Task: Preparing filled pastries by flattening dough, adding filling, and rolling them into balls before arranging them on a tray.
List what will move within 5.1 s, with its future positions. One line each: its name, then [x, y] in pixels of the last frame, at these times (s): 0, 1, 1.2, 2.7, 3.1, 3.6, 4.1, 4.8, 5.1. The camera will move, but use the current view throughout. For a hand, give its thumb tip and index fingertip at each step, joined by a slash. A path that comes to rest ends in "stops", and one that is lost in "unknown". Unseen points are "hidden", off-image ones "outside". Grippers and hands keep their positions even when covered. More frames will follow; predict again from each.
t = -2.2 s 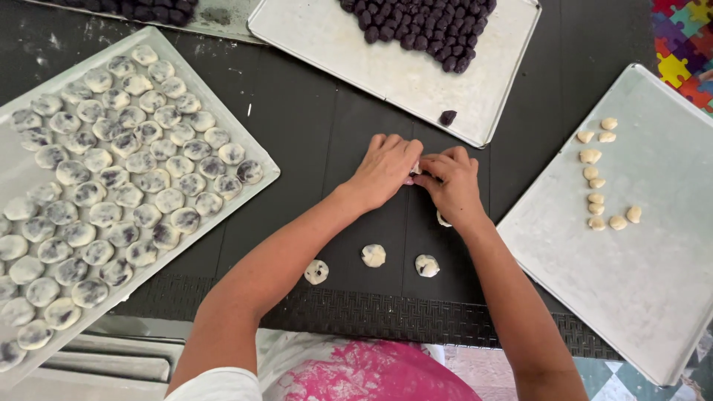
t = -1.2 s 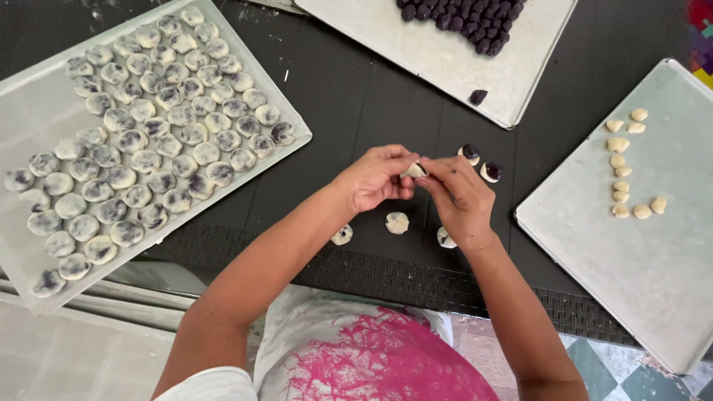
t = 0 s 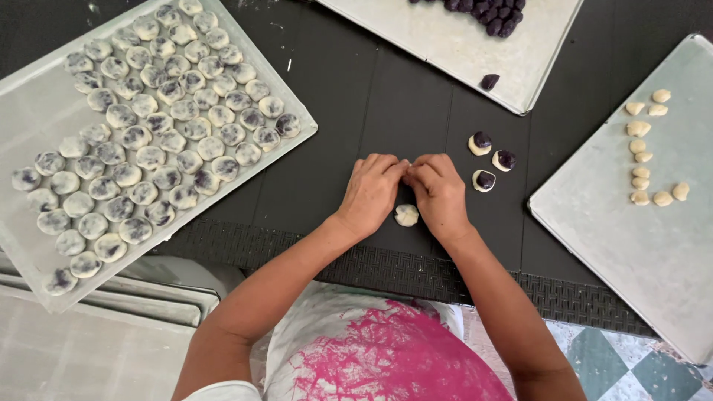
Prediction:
filled dough ball: [480, 143] [480, 143] [480, 143] [439, 151] [380, 158] [369, 170] [361, 180] stops
left hand: [404, 173]/[406, 168] [375, 142]/[369, 133] [412, 172]/[419, 147] [445, 157]/[437, 155] [377, 147]/[380, 146] [349, 185]/[350, 138] [354, 181]/[351, 177] [353, 178]/[354, 175] [291, 169]/[278, 148]
right hand: [405, 172]/[408, 172] [378, 130]/[377, 93] [425, 95]/[424, 59] [434, 168]/[446, 134] [383, 175]/[385, 148] [358, 186]/[360, 177] [358, 191]/[370, 184] [362, 179]/[371, 178] [309, 155]/[307, 112]

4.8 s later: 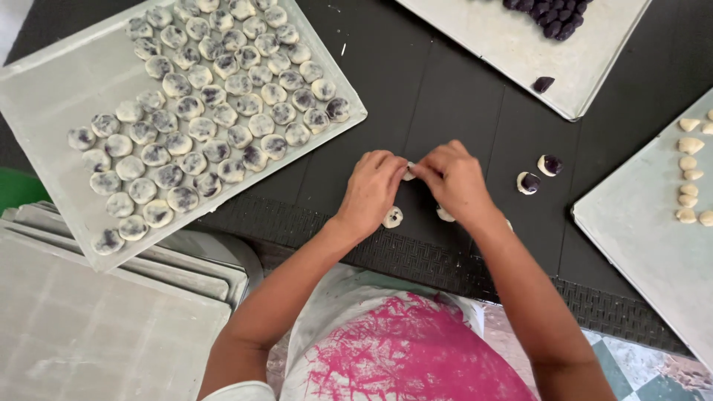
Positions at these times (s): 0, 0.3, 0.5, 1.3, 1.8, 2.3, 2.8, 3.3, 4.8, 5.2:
filled dough ball: [528, 183] [528, 183] [528, 183] [533, 194] [524, 196] stops
left hand: [405, 168]/[405, 165] [346, 153]/[337, 130] [383, 152]/[375, 147] [535, 198]/[531, 189] [528, 195]/[536, 179] [553, 190]/[550, 194] [527, 198]/[545, 185] [516, 203]/[519, 185] [548, 174]/[551, 165] [547, 183]/[540, 167]
right hand: [410, 170]/[419, 170] [364, 141]/[365, 98] [378, 137]/[376, 94] [542, 176]/[539, 176] [521, 200]/[532, 189] [545, 197]/[558, 193] [524, 207]/[544, 194] [529, 210]/[542, 199] [548, 167]/[552, 164] [544, 178]/[555, 163]

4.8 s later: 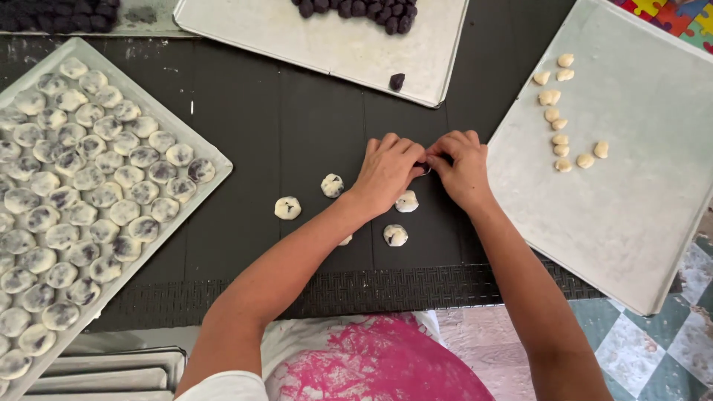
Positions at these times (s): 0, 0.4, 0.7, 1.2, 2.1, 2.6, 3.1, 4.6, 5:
filled dough ball: [332, 185] [332, 185] [332, 185] [332, 185] [332, 185] [332, 185] hidden [89, 261] outside
filled dough ball: [424, 166] [415, 169] [406, 168] [421, 166] [405, 167] [403, 172] [401, 173] hidden outside
left hand: [423, 170]/[422, 160] [423, 179]/[410, 167] [406, 172]/[404, 168] [420, 154]/[424, 151] [401, 170]/[400, 144] [399, 171]/[405, 168] [364, 164]/[374, 133] [106, 266]/[102, 243] outside
right hand: [426, 160]/[428, 156] [414, 178]/[419, 160] [406, 175]/[409, 166] [406, 172]/[417, 156] [411, 177]/[418, 161] [402, 171]/[411, 167] [377, 124]/[380, 89] unknown

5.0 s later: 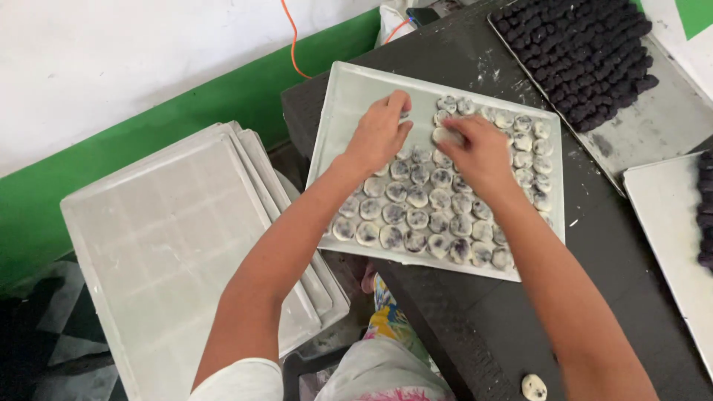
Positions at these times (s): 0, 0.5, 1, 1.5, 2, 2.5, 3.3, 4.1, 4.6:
filled dough ball: [403, 115] [379, 127] [358, 138] [358, 138] hidden hidden hidden hidden hidden
filled dough ball: [446, 137] [410, 113] [423, 126] hidden hidden hidden hidden hidden hidden
filled dough ball: outside outside outside outside outside outside [396, 126] [399, 127] [382, 124]
left hand: [408, 125]/[403, 113] [398, 126]/[390, 116] [411, 130]/[406, 118] [412, 114]/[414, 110] [512, 169]/[522, 152] [590, 367]/[599, 354] [364, 116]/[359, 110] [378, 113]/[397, 92] [358, 114]/[352, 103]
right hand: [441, 150]/[443, 132] [411, 116]/[417, 104] [426, 127]/[425, 119] [399, 158]/[421, 125] [448, 198]/[466, 158] outside [394, 132]/[393, 118] [389, 151]/[417, 119] [381, 124]/[385, 117]

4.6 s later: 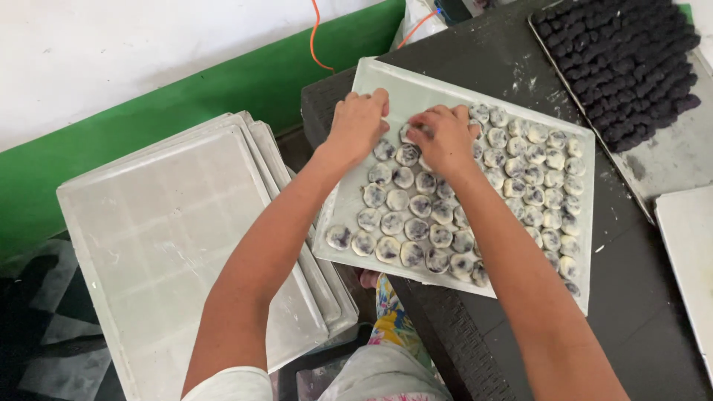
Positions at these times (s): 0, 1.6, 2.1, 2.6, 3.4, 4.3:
filled dough ball: outside outside outside [426, 109] [384, 130] [384, 130]
filled dough ball: outside outside outside [458, 119] [449, 124] hidden
left hand: [386, 123]/[381, 111] outside outside [426, 110]/[431, 102] [441, 131]/[438, 116] [568, 299]/[588, 291]
right hand: [409, 134]/[414, 127] outside outside [466, 122]/[463, 111] [450, 128]/[453, 116] [571, 269]/[573, 249]

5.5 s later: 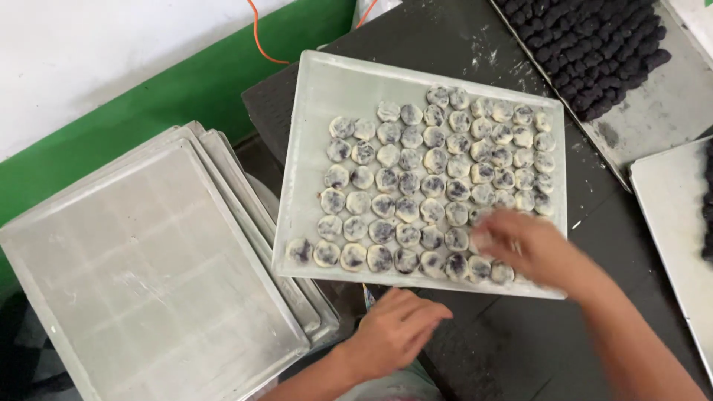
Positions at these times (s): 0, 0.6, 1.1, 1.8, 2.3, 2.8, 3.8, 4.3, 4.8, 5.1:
filled dough ball: [481, 238] [413, 90] stops
left hand: [436, 321]/[449, 318] [478, 321]/[484, 307] [473, 321]/[479, 309] [473, 325]/[479, 309] [470, 323]/[473, 309] [461, 378]/[460, 368] [333, 284]/[344, 279] [333, 277]/[349, 280] [333, 277]/[346, 291] [331, 275]/[347, 287]
right hand: [479, 247]/[473, 240] [419, 98]/[416, 81] [442, 95]/[439, 81] [418, 99]/[428, 71] [392, 120]/[413, 78] [353, 224]/[384, 164] [340, 273]/[380, 214] [346, 219]/[386, 166] [350, 171]/[382, 125] [352, 139]/[379, 100]

